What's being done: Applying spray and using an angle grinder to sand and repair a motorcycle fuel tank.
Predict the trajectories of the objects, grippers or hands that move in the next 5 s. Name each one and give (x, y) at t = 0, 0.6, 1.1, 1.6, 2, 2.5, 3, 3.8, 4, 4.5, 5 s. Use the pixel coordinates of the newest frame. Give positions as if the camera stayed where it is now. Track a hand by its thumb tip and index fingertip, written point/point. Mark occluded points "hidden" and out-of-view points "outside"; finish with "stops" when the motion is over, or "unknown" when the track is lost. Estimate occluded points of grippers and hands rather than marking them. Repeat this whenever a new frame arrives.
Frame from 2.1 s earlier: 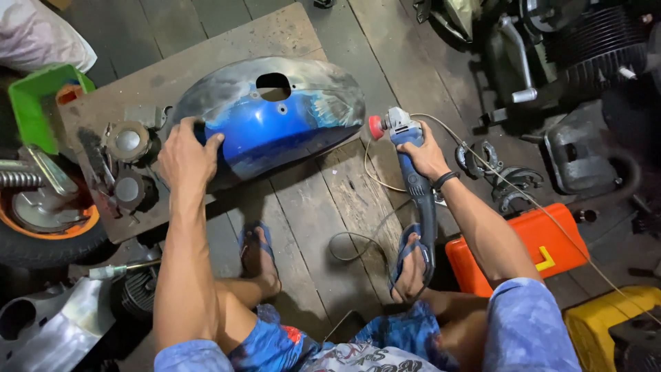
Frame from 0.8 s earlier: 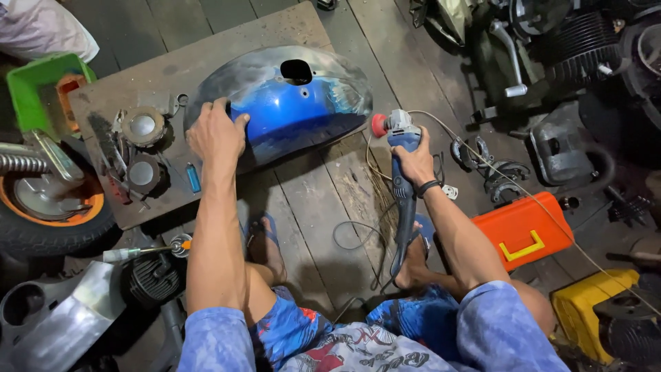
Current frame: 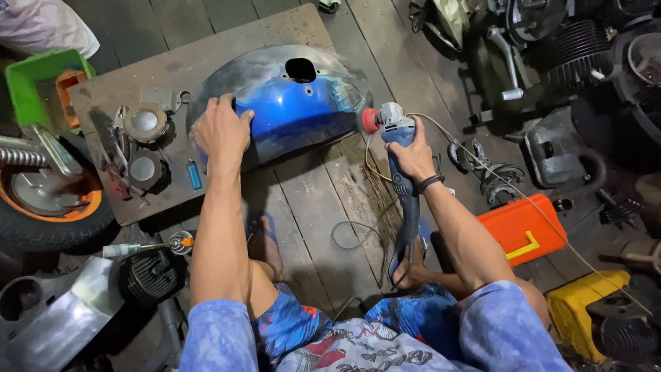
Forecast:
blue angle grinder with red wire cup brush: (400, 152) (398, 149) (396, 146) (394, 146) (390, 145) (394, 145) (392, 136) (392, 133) (389, 130) (386, 121) (387, 117)
right hand: (385, 142)/(413, 115) (382, 138)/(409, 107) (380, 136)/(407, 102) (377, 138)/(403, 101) (371, 140)/(397, 98) (376, 139)/(401, 99) (375, 126)/(400, 89) (371, 129)/(394, 85) (366, 126)/(389, 81) (364, 117)/(387, 72) (367, 112)/(388, 69)

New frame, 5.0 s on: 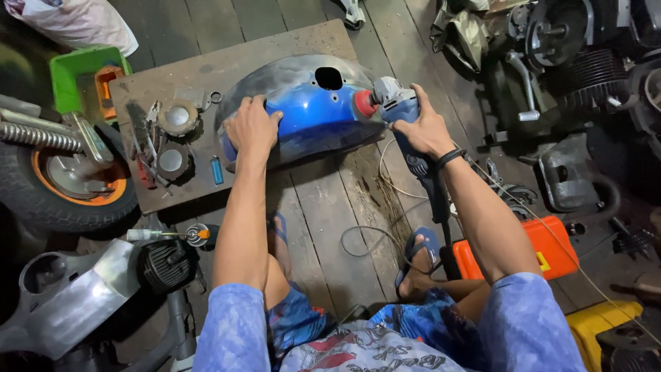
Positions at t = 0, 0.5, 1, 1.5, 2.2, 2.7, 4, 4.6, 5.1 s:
blue angle grinder with red wire cup brush: (407, 131) (407, 127) (403, 124) (408, 128) (412, 132) (413, 124) (418, 121) (416, 135) (413, 133)
right hand: (388, 124)/(411, 86) (387, 122)/(409, 80) (383, 119)/(405, 77) (391, 120)/(413, 83) (394, 122)/(416, 88) (396, 113)/(415, 79) (400, 110)/(417, 77) (398, 128)/(416, 92) (395, 127)/(415, 89)

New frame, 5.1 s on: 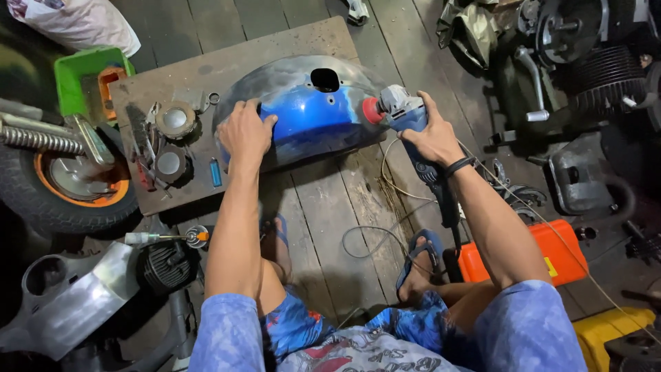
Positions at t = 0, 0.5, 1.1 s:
blue angle grinder with red wire cup brush: (415, 137) (419, 150) (421, 155)
right hand: (396, 132)/(417, 92) (399, 146)/(420, 106) (401, 150)/(422, 111)

